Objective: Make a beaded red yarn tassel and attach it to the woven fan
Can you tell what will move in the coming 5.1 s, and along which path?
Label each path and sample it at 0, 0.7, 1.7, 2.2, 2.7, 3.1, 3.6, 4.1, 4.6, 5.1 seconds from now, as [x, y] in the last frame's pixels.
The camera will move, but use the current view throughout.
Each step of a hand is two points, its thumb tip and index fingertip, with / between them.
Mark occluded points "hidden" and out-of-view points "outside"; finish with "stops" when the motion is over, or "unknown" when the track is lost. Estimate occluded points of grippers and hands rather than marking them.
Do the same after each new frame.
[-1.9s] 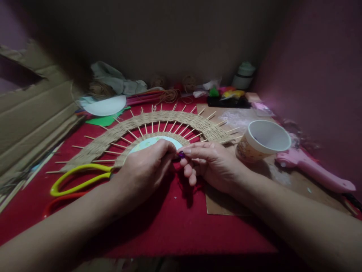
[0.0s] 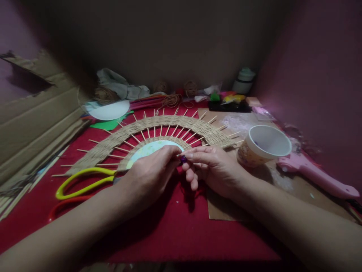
left hand: [176, 164]/[182, 162] [179, 162]/[181, 162] [176, 162]/[177, 166] [178, 165]/[182, 160] [178, 162]/[180, 157] [177, 161]/[178, 160] [174, 158]/[178, 161] [176, 162]/[176, 167] stops

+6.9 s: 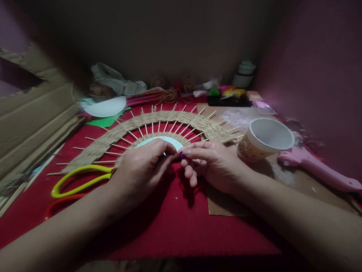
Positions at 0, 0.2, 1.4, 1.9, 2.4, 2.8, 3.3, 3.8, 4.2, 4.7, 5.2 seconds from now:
left hand: [173, 155]/[174, 157] [173, 156]/[174, 159] [174, 157]/[178, 155] [178, 156]/[181, 150] [179, 153]/[178, 157] [177, 154]/[178, 159] [176, 155]/[176, 160] [176, 159]/[180, 152] [177, 155]/[177, 160] [178, 157]/[178, 162] [178, 158]/[179, 155]

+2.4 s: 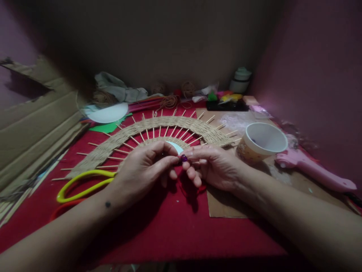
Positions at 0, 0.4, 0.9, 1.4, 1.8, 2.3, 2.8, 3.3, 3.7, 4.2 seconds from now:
left hand: [180, 157]/[179, 161] [178, 158]/[179, 163] [177, 159]/[177, 164] [177, 162]/[181, 156] [178, 159]/[178, 164] [179, 161]/[179, 165] [179, 162]/[180, 158] [175, 161]/[176, 163] [176, 163]/[177, 164] [184, 167]/[190, 162]

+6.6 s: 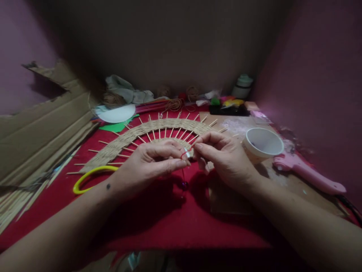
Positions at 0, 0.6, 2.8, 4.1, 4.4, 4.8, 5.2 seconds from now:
purple bead: [184, 185] hidden [186, 171] [186, 171] [186, 171] hidden hidden
red yarn tassel: [192, 184] [178, 163] hidden [204, 171] [203, 171] [197, 179] hidden
paper cup of beads: [261, 147] [261, 147] [255, 146] [250, 146] [250, 138] [214, 162] [189, 169]
left hand: [187, 164]/[192, 167] [165, 131]/[168, 135] unknown
right hand: [193, 144]/[196, 149] [182, 177]/[173, 171] [264, 136]/[265, 145] [254, 149]/[256, 145] [266, 138]/[266, 144] [227, 152]/[224, 162] [199, 161]/[192, 170]

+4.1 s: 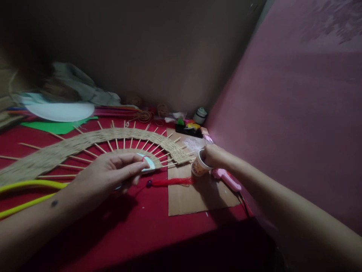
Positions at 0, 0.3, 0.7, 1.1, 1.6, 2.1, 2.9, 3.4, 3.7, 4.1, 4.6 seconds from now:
red yarn tassel: [168, 182] [167, 182] [162, 189] hidden hidden hidden [172, 184] [172, 183] [174, 182] stops
paper cup of beads: [201, 163] [201, 158] [176, 175] [156, 181] [153, 178] [153, 173] [153, 165] [194, 135] [201, 136] stops
left hand: [149, 167]/[149, 171] [152, 169]/[152, 173] [154, 163]/[159, 184] [146, 161]/[147, 189] [149, 162]/[144, 189] [148, 160]/[145, 184] [142, 156]/[145, 181] [152, 164]/[159, 173] [155, 182]/[159, 175] stops
right hand: [203, 165]/[204, 162] [209, 158]/[209, 162] [185, 167]/[183, 175] [165, 174]/[159, 182] [160, 170]/[159, 172] [157, 170]/[152, 149] [168, 161]/[162, 165] [201, 139]/[199, 141] [204, 139]/[205, 140] [202, 137]/[203, 137] [201, 138]/[202, 137]

